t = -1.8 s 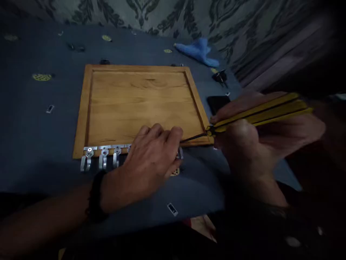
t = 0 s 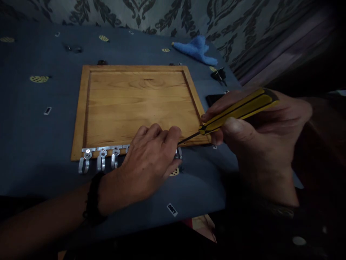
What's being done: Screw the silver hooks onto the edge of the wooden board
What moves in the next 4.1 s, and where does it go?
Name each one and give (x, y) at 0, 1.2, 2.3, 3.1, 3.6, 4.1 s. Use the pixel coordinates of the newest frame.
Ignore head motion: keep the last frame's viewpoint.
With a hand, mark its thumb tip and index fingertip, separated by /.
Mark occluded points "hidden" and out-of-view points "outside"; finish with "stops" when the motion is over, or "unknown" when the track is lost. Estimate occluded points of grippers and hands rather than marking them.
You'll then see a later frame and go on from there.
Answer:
yellow and black screwdriver: (229, 115) (231, 115) (235, 115) (232, 120) (236, 109) (228, 113)
right hand: (214, 119)/(216, 110) (210, 118)/(217, 111) (216, 114)/(217, 111) (208, 127)/(211, 119) (210, 114)/(215, 109) (202, 120)/(207, 118)

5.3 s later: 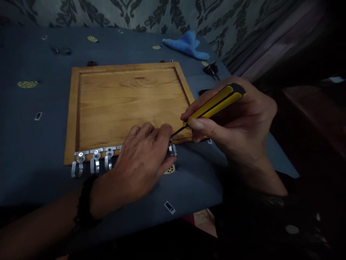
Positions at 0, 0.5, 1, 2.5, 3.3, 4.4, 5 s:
yellow and black screwdriver: (208, 110) (205, 110) (205, 109) (206, 104) (207, 102) (208, 103) (218, 100)
left hand: (169, 152)/(169, 139) (169, 152)/(169, 141) (169, 153)/(169, 141) (166, 160)/(166, 140) (165, 158)/(170, 134) (176, 155)/(171, 136) (172, 154)/(170, 136)
right hand: (182, 123)/(200, 114) (185, 123)/(189, 117) (183, 119)/(188, 109) (180, 118)/(192, 116) (182, 112)/(194, 116) (182, 115)/(194, 117) (189, 112)/(197, 103)

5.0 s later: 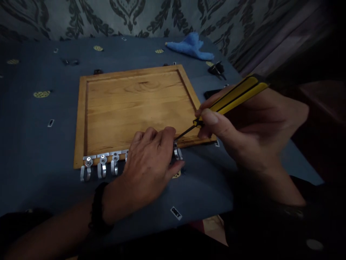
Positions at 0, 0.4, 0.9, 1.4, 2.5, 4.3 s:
yellow and black screwdriver: (222, 107) (213, 109) (213, 113) (215, 111) (214, 114) hidden
right hand: (192, 119)/(200, 109) (185, 124)/(193, 112) (186, 127)/(193, 118) (190, 118)/(195, 111) (194, 126)/(197, 110) unknown

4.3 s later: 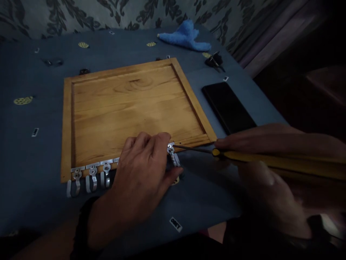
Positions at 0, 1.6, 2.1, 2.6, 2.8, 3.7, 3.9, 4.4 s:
yellow and black screwdriver: hidden (234, 130) (238, 130) (242, 130) (244, 130) (212, 143) (207, 151) (218, 131)
left hand: (178, 167)/(170, 146) (175, 165)/(170, 147) stops

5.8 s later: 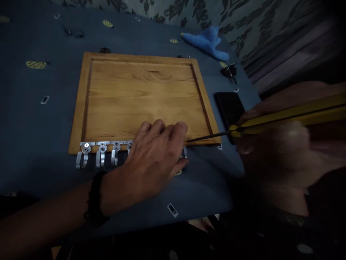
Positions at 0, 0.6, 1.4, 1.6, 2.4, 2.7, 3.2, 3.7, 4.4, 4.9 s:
yellow and black screwdriver: (269, 123) (264, 122) (256, 121) (253, 117) (251, 120) (245, 111) (281, 110) (255, 112) (261, 133) (258, 126)
right hand: (251, 119)/(252, 133) (226, 123)/(233, 131) (223, 132)/(232, 116) (236, 129)/(232, 103) (222, 133)/(226, 119) (213, 121)/(223, 109) (257, 110)/(250, 107) (224, 117)/(228, 108) (214, 140)/(232, 123) (213, 137)/(225, 127)

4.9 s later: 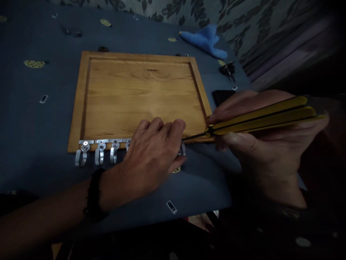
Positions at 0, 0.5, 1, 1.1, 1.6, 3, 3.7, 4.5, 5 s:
yellow and black screwdriver: (251, 121) (254, 119) (259, 112) (258, 112) (256, 123) hidden (253, 116) (252, 125) (247, 118)
right hand: (209, 133)/(220, 122) (224, 124)/(238, 106) (230, 115)/(229, 114) (226, 116)/(227, 115) (218, 131)/(224, 118) unknown

